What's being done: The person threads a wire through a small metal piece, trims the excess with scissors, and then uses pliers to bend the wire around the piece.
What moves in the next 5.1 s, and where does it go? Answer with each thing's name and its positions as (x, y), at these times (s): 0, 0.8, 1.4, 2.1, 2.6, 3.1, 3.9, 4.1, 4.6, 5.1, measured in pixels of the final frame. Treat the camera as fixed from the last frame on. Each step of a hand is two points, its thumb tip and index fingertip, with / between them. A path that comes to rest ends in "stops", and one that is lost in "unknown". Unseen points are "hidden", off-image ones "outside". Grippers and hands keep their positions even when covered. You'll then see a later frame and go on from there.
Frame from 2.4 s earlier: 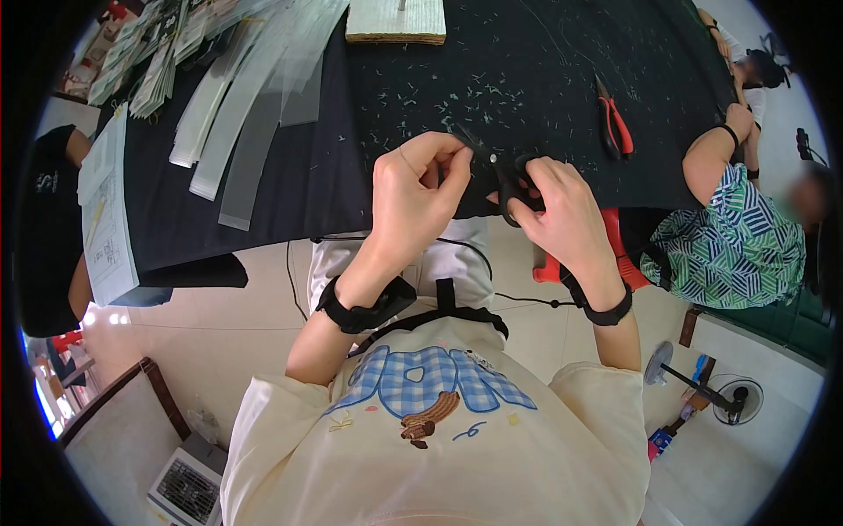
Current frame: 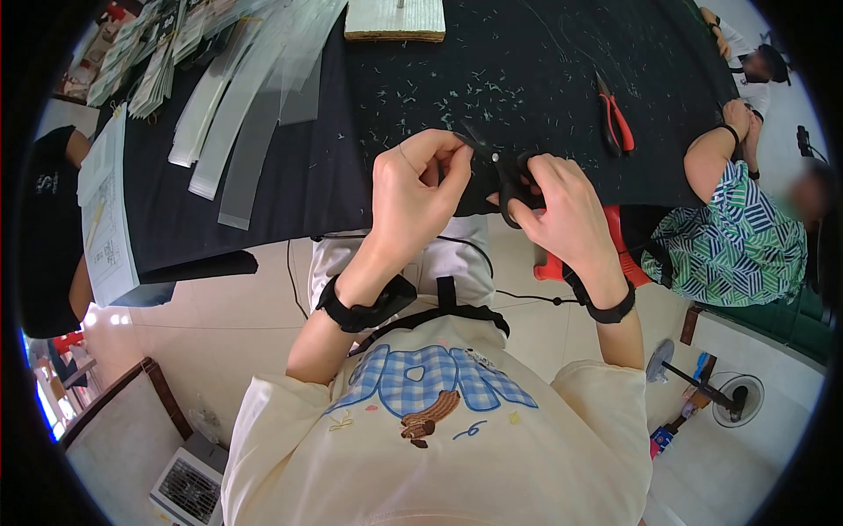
black scissors: (502, 163) (513, 154) (512, 165) (502, 163) (499, 164) (500, 164) (510, 160) (538, 150) (537, 131) (536, 128)
right hand: (512, 199)/(530, 178) (520, 193)/(536, 179) (499, 203)/(534, 171) (507, 201)/(530, 178) (505, 201)/(531, 184) (507, 199)/(531, 188) (515, 197)/(534, 189) (520, 183)/(548, 181) (542, 164)/(563, 151) (558, 159)/(572, 139)

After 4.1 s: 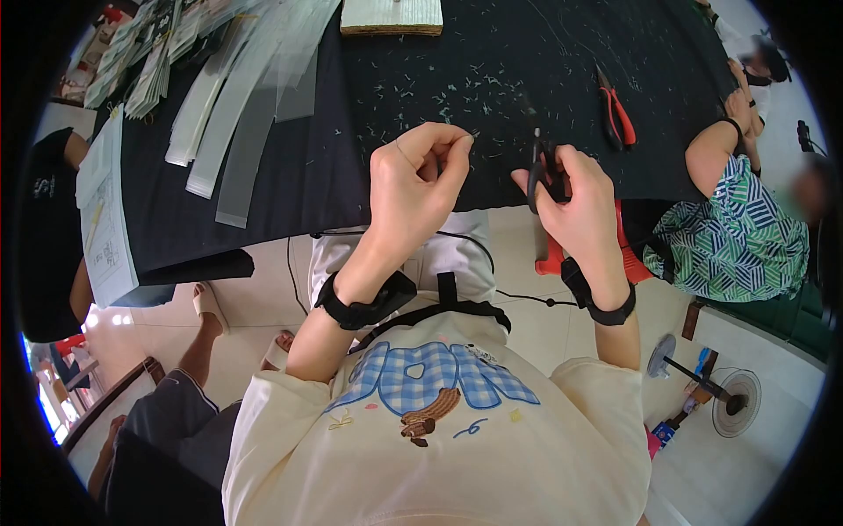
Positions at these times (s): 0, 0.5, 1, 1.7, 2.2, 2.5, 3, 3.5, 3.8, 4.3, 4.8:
black scissors: (539, 143) (537, 125) (536, 121) stops
small metal piece with thin wire: (476, 134) (477, 134) (476, 134) (476, 135) (478, 136) (477, 136) (505, 155) (491, 160) (493, 161) (494, 171) (496, 171)
right hand: (521, 177)/(549, 175) (543, 158)/(564, 145) (559, 153)/(573, 133) (524, 233)/(521, 213) (530, 249)/(539, 220) (551, 219)/(555, 204) (534, 188)/(545, 171) (501, 172)/(504, 160) (502, 169)/(503, 160) (499, 178)/(502, 170) (504, 184)/(504, 170)

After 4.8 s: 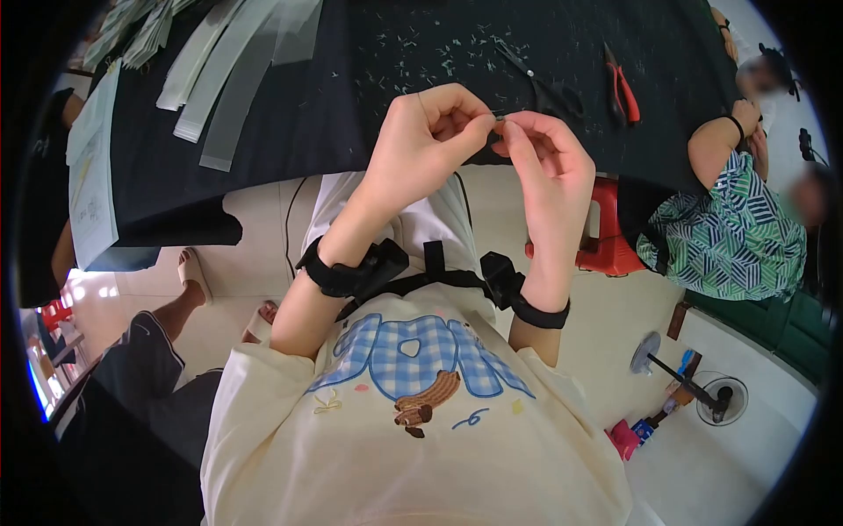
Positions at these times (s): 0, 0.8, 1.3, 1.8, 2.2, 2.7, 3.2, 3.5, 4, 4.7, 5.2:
small metal piece with thin wire: (499, 118) (500, 120) (502, 121) (501, 120) (501, 121) (500, 122) (500, 120) (501, 120) (498, 120) (499, 101) (485, 91)
left hand: (482, 124)/(483, 125) (483, 126)/(483, 127) (483, 125)/(482, 126) (483, 127)/(483, 128) (485, 128)/(483, 128) (486, 129)/(486, 129) (486, 129)/(482, 129) (486, 127)/(484, 128) (484, 127)/(483, 127) (486, 116)/(483, 114) (470, 101)/(469, 100)
right hand: (507, 132)/(507, 118) (499, 134)/(501, 123) (507, 132)/(510, 121) (500, 132)/(504, 124) (506, 137)/(511, 125) (501, 133)/(506, 122) (500, 128)/(506, 120) (505, 133)/(511, 125) (499, 132)/(503, 123) (571, 111)/(574, 99) (558, 111)/(570, 96)

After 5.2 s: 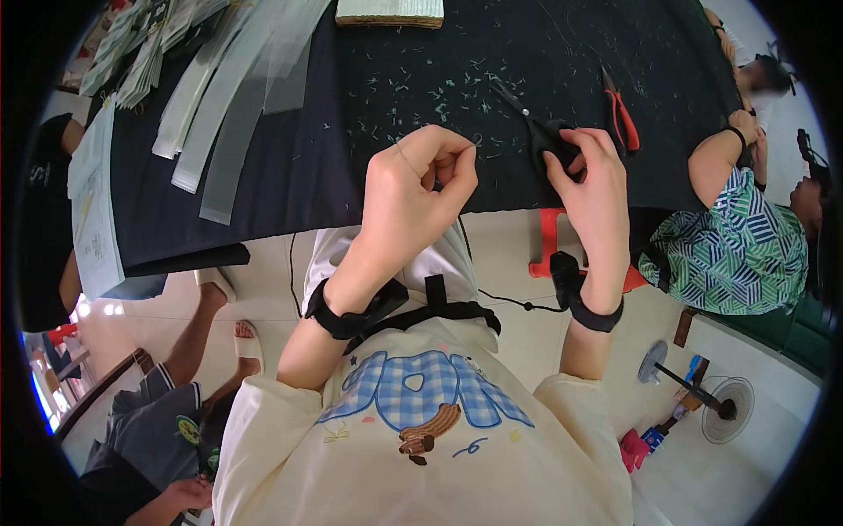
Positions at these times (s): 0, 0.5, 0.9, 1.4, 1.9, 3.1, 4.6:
black scissors: (532, 121) (548, 118) (527, 166) (499, 177) (552, 136) (534, 123) (582, 122)
small metal piece with thin wire: (478, 145) (477, 138) (474, 138) (472, 146) (470, 134) (470, 134) (456, 130)
left hand: (464, 156)/(462, 156) (464, 145)/(464, 150) (462, 146)/(459, 150) (457, 155)/(460, 150) (460, 145)/(457, 147) (460, 142)/(460, 147) (445, 140)/(444, 144)
right hand: (555, 153)/(567, 136) (560, 158)/(579, 138) (502, 211)/(542, 174) (498, 219)/(526, 190) (525, 184)/(557, 158) (545, 123)/(527, 108) (564, 179)/(566, 143)

